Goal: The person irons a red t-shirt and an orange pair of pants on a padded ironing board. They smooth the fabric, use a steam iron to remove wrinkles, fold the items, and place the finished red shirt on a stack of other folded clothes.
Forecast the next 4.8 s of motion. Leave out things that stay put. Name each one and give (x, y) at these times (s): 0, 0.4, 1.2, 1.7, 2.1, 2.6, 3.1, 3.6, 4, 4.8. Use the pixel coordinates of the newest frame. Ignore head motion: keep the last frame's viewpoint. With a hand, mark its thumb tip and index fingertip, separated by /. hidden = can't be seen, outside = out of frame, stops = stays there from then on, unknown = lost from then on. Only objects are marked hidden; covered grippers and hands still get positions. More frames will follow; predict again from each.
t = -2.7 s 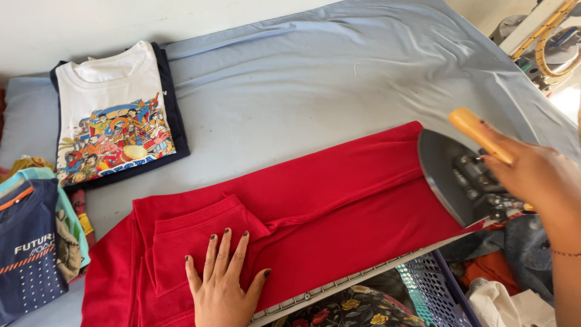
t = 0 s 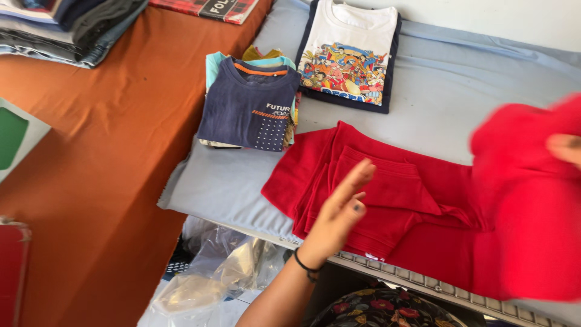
red polo shirt: (436, 209) (385, 206) (431, 197) (432, 198) (436, 205) (442, 204) (443, 193) (449, 188) stops
left hand: (360, 205)/(365, 164) (302, 182)/(305, 163) (354, 191)/(354, 147) (417, 111)/(397, 117) (406, 103)/(398, 109) (401, 103)/(395, 107) (401, 130)/(388, 130) (362, 196)/(367, 187) (421, 178)/(436, 155) (409, 135)/(405, 114)
right hand: (520, 139)/(525, 103) (368, 147)/(359, 132) (532, 176)/(534, 177) (524, 168)/(527, 170) (531, 165)/(535, 171) (533, 167)/(538, 172) (482, 217)/(488, 176) (495, 277)/(484, 252) (516, 243)/(522, 196) (577, 222)/outside

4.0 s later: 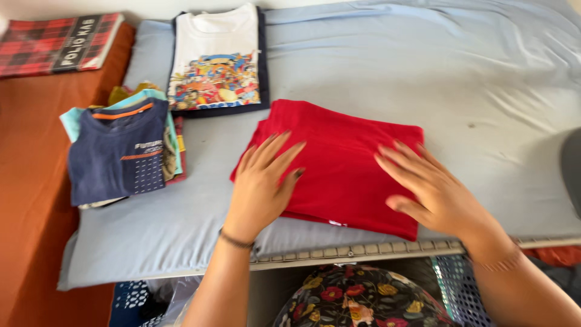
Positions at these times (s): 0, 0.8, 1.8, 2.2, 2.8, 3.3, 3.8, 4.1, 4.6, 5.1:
black steam iron with wooden handle: (574, 173) (574, 173) (477, 186) (393, 170) (343, 147) (332, 127) (419, 154) (414, 182) (331, 170) (314, 187)
left hand: (292, 175)/(295, 150) (295, 129)/(287, 110) (296, 127)/(287, 110) (291, 124)/(273, 102) (273, 121)/(258, 99) (277, 126)/(279, 113) (274, 124)/(281, 119) (272, 122)/(281, 117) (269, 122)/(271, 115) (273, 133)/(275, 119)
right hand: (383, 206)/(378, 162) (442, 162)/(458, 130) (509, 177)/(516, 139) (409, 157)/(397, 128) (353, 129)/(337, 108) (333, 111)/(314, 85) (438, 145)/(425, 117) (436, 176)/(426, 148) (336, 154)/(318, 131) (324, 185)/(297, 161)

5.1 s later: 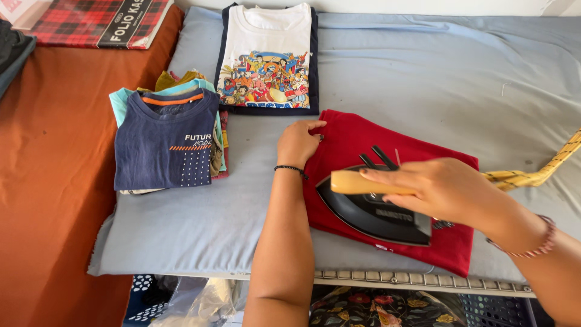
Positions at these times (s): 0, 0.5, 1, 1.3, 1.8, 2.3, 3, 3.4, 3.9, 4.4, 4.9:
red polo shirt: (372, 163) (372, 163) (372, 163) (372, 163) (372, 163) (372, 163) (372, 163) (372, 163) (372, 163) (395, 194) outside
black steam iron with wooden handle: (379, 204) (378, 220) (362, 219) (415, 231) (477, 198) (458, 199) (408, 152) (488, 185) (564, 220) stops
left hand: (318, 137)/(322, 123) (317, 119)/(316, 110) (339, 134)/(338, 113) (366, 154)/(362, 127) (362, 151)/(355, 126) (356, 144)/(352, 121) (346, 143)/(346, 118) (347, 141)/(349, 118) (398, 152)/(400, 129) (461, 172)/(461, 150) outside
right hand: (387, 203)/(362, 174) (384, 224)/(359, 193) (367, 221)/(340, 188) (432, 232)/(416, 191) (501, 181)/(506, 145) (488, 184)/(476, 153) (424, 130)/(411, 101) (523, 174)/(518, 139) (518, 246)/(533, 233) (459, 243)/(470, 240) outside

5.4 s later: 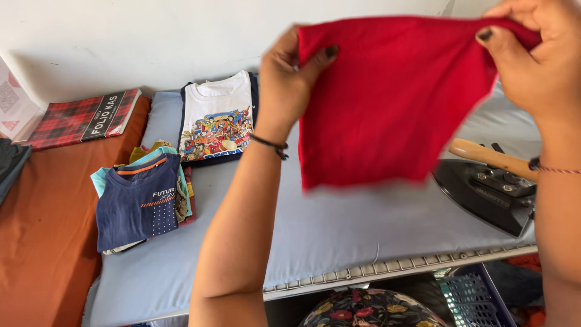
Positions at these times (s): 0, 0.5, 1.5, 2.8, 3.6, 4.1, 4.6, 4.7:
red polo shirt: (386, 100) (342, 160) (345, 179) (346, 179) (341, 182) (344, 178) (346, 181) (348, 181)
left hand: (329, 61)/(329, 47) (298, 210)/(308, 207) (328, 126)/(320, 129) (326, 123)/(321, 124) (297, 122)/(293, 129) (294, 121)/(291, 123) (345, 140)/(345, 119) (343, 140)/(344, 119)
right hand: (479, 54)/(484, 48) (387, 207)/(381, 201) (341, 125)/(348, 125) (347, 117)/(349, 119) (348, 117)/(348, 120) (339, 123)/(343, 110) (350, 125)/(353, 108) (349, 124)/(354, 107)

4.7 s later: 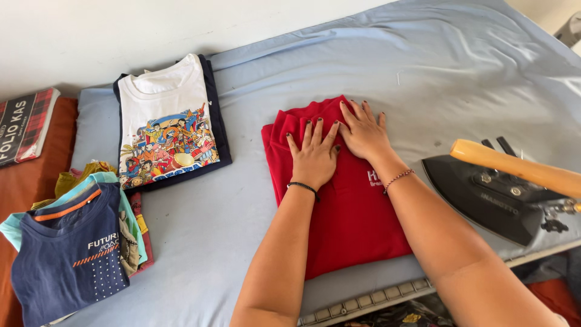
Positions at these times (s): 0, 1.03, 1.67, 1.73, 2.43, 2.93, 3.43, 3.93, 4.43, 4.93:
black steam iron with wooden handle: (488, 193) (488, 193) (466, 201) (460, 201) (386, 214) (381, 161) (390, 220) (367, 172) (378, 196) (403, 235)
left hand: (335, 148)/(334, 123) (362, 272)/(362, 221) (360, 270)/(373, 253) (359, 268)/(370, 245) (364, 261)/(348, 211) (364, 260)/(352, 213) (363, 261)/(349, 212) (362, 258)/(347, 212) (364, 259)/(337, 208) (362, 258)/(340, 208)
right hand: (339, 127)/(343, 104) (453, 241)/(448, 214) (492, 187)/(502, 143) (491, 189)/(500, 147) (403, 209)/(381, 169) (399, 143)/(383, 109) (411, 219)/(391, 173) (382, 157)/(369, 115) (396, 186)/(379, 138) (422, 233)/(404, 183)

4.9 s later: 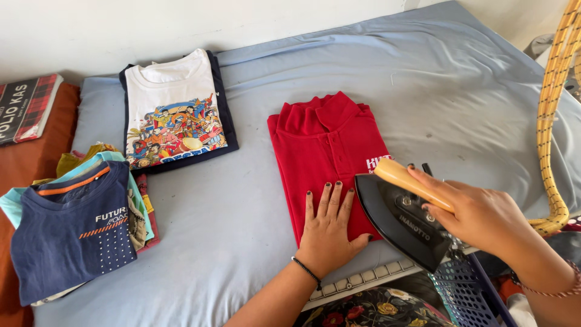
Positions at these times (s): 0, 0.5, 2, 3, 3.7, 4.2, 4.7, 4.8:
black steam iron with wooden handle: (407, 213) (376, 149) (315, 209) (328, 230) (395, 176) (389, 150) (402, 191) (396, 180)
left hand: (367, 237)/(347, 191) (366, 237)/(346, 191) (325, 294)/(306, 251) (322, 291)/(302, 249) (328, 279)/(306, 248) (334, 263)/(321, 227) stops
right hand: (425, 211)/(409, 164) (388, 135)/(380, 97) (327, 191)/(300, 162) (341, 213)/(309, 188) (414, 161)/(397, 133) (401, 134)/(389, 105) (418, 178)/(399, 146) (415, 166)/(397, 136)

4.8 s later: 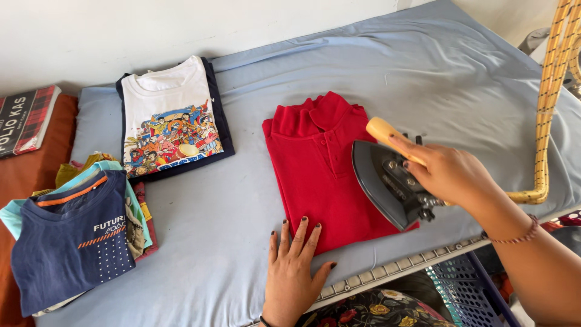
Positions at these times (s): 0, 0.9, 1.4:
black steam iron with wooden handle: (392, 180) (395, 205) (323, 207)
left hand: (332, 262)/(317, 225) (328, 260)/(316, 235) (325, 262)/(317, 251)
right hand: (411, 165)/(392, 136) (409, 194)/(386, 158) (331, 192)/(304, 165)

